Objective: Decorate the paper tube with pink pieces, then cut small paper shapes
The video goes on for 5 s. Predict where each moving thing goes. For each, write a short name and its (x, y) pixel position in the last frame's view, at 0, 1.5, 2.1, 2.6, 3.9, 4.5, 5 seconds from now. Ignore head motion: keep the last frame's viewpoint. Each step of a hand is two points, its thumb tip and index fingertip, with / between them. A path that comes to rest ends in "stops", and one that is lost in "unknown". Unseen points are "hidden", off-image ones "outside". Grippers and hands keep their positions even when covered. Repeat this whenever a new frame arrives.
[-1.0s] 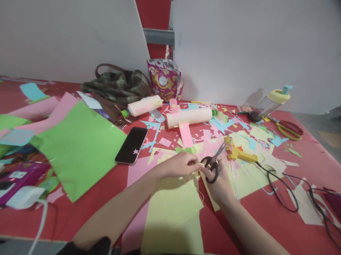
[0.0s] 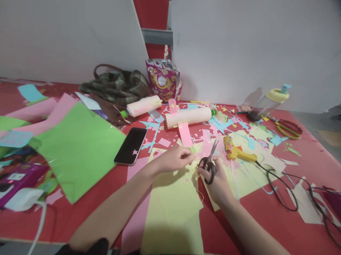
black-handled scissors: (209, 160) (194, 171) stops
small yellow paper piece: (194, 157) (189, 155) stops
left hand: (195, 158)/(186, 165) (189, 155)/(178, 160) (189, 155)/(181, 163) (187, 156)/(180, 164) (187, 154)/(180, 163) (188, 156)/(180, 164) (191, 155)/(182, 165)
right hand: (200, 169)/(209, 164) (206, 186)/(196, 175) (205, 186)/(195, 176) (203, 186)/(195, 177) (200, 183)/(196, 176) stops

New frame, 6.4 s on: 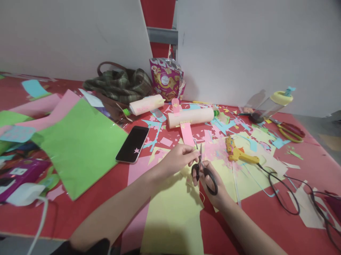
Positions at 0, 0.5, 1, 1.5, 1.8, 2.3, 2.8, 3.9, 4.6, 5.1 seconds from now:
black-handled scissors: (201, 167) (203, 167) (203, 167) (203, 167) (203, 167) (203, 167) (203, 167) (202, 166) (212, 161) (211, 162)
small yellow paper piece: (198, 152) (201, 154) (202, 154) (202, 155) (202, 155) (202, 155) (202, 156) (201, 156) (201, 164) (199, 171)
left hand: (200, 153)/(195, 165) (202, 154)/(198, 166) (204, 153)/(199, 166) (204, 155)/(199, 167) (204, 155)/(199, 168) (203, 155)/(199, 168) (203, 156)/(199, 169) (203, 155)/(199, 169) (202, 164)/(194, 172) (199, 174)/(190, 177)
right hand: (207, 175)/(203, 172) (206, 174)/(202, 172) (206, 174)/(203, 172) (205, 174)/(202, 172) (206, 174)/(202, 173) (205, 173)/(201, 174) (206, 173)/(201, 174) (203, 172)/(200, 174) (205, 166)/(211, 164) (201, 173)/(207, 164)

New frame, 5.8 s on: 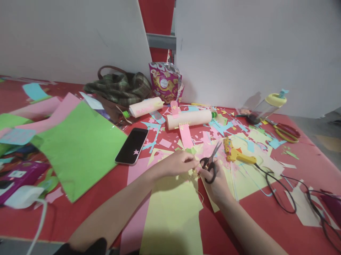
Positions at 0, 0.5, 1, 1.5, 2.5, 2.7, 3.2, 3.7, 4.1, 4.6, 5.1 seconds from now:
black-handled scissors: (210, 161) (211, 161) (204, 162) (194, 171) stops
small yellow paper piece: (198, 164) (200, 167) (192, 156) (189, 153) (191, 156) (191, 156) (190, 157) (189, 156) stops
left hand: (198, 163)/(189, 170) (202, 169)/(195, 176) (193, 157)/(184, 165) (189, 154)/(179, 160) (188, 158)/(181, 166) (187, 158)/(180, 164) (187, 159)/(180, 165) (187, 159)/(179, 166) (187, 158)/(182, 166) stops
right hand: (200, 170)/(208, 165) (201, 169)/(209, 165) (196, 175)/(204, 167) (206, 190)/(196, 174) (207, 189)/(196, 175) (206, 190)/(195, 175) (206, 188)/(195, 176) (203, 188)/(195, 177) (202, 185)/(195, 177) (201, 185)/(196, 177) (200, 182)/(196, 177)

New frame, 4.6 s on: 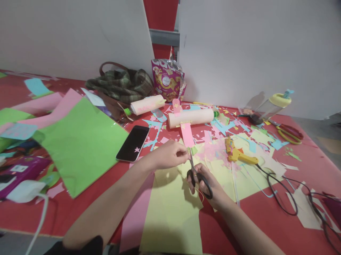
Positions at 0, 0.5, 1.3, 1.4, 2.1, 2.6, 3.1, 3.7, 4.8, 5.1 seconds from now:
black-handled scissors: (194, 171) (195, 171) (197, 167) (198, 167) (200, 166) (200, 166) (201, 166) (204, 164) (214, 164) (216, 162)
small yellow paper piece: (189, 153) (190, 152) (194, 152) (195, 152) (198, 154) (198, 154) (199, 154) (199, 156) (200, 159) (204, 167)
left hand: (188, 156)/(180, 164) (190, 156)/(183, 164) (195, 156)/(186, 163) (196, 155)/(188, 163) (200, 154)/(197, 167) (201, 154)/(196, 166) (201, 154)/(195, 166) (200, 155)/(193, 164) (199, 160)/(193, 167) (205, 169)/(201, 178)
right hand: (202, 184)/(197, 176) (201, 182)/(197, 176) (205, 177)/(200, 174) (205, 177)/(199, 174) (204, 173)/(200, 173) (203, 172)/(200, 172) (201, 171)/(201, 172) (203, 170)/(205, 169) (202, 173)/(211, 167) (205, 170)/(214, 166)

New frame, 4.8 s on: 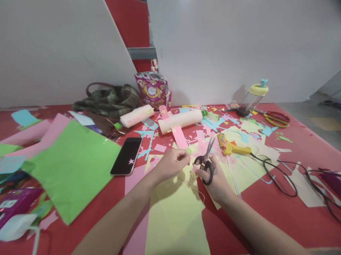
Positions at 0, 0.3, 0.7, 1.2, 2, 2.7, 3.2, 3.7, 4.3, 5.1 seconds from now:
black-handled scissors: (206, 160) (207, 158) (206, 158) (191, 169) (192, 168) (191, 169) (191, 169) (192, 169) (192, 169) (194, 167)
small yellow paper piece: (191, 158) (197, 165) (192, 158) (184, 152) (187, 154) (186, 153) (186, 152) (186, 152) (187, 153) (189, 152)
left hand: (190, 159)/(185, 167) (197, 166)/(195, 176) (191, 160)/(187, 170) (184, 151)/(180, 161) (187, 154)/(184, 163) (186, 155)/(181, 164) (185, 154)/(181, 164) (186, 154)/(182, 165) (186, 155)/(183, 165) (190, 153)/(185, 165)
right hand: (196, 171)/(204, 163) (198, 168)/(207, 162) (197, 169)/(204, 162) (199, 180)/(193, 174) (199, 179)/(193, 174) (197, 176)/(193, 177) (197, 178)/(195, 177) (197, 178)/(195, 175) (196, 177)/(196, 175) (196, 173)/(196, 173)

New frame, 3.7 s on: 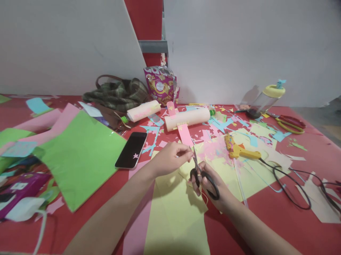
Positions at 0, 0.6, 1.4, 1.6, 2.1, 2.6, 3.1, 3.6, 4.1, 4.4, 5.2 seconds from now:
black-handled scissors: (198, 170) (199, 170) (200, 168) (201, 168) (201, 168) (202, 169) (202, 170) (202, 170) (201, 169) (206, 163) (215, 162)
small yellow paper piece: (193, 152) (194, 152) (197, 152) (197, 152) (199, 154) (200, 155) (201, 156) (201, 156) (199, 155) (200, 157) (202, 171)
left hand: (193, 154)/(188, 164) (194, 154)/(189, 165) (197, 153)/(191, 165) (198, 153)/(193, 165) (200, 155)/(197, 167) (202, 156)/(199, 168) (202, 156)/(198, 170) (201, 156)/(197, 169) (201, 155)/(195, 168) (201, 157)/(196, 169) (201, 170)/(195, 180)
right hand: (204, 179)/(201, 176) (204, 178)/(202, 176) (203, 175)/(202, 174) (204, 174)/(203, 174) (203, 174)/(202, 174) (203, 174)/(201, 176) (202, 174)/(200, 176) (201, 174)/(200, 177) (198, 174)/(203, 175) (205, 168)/(208, 167) (203, 172)/(212, 163)

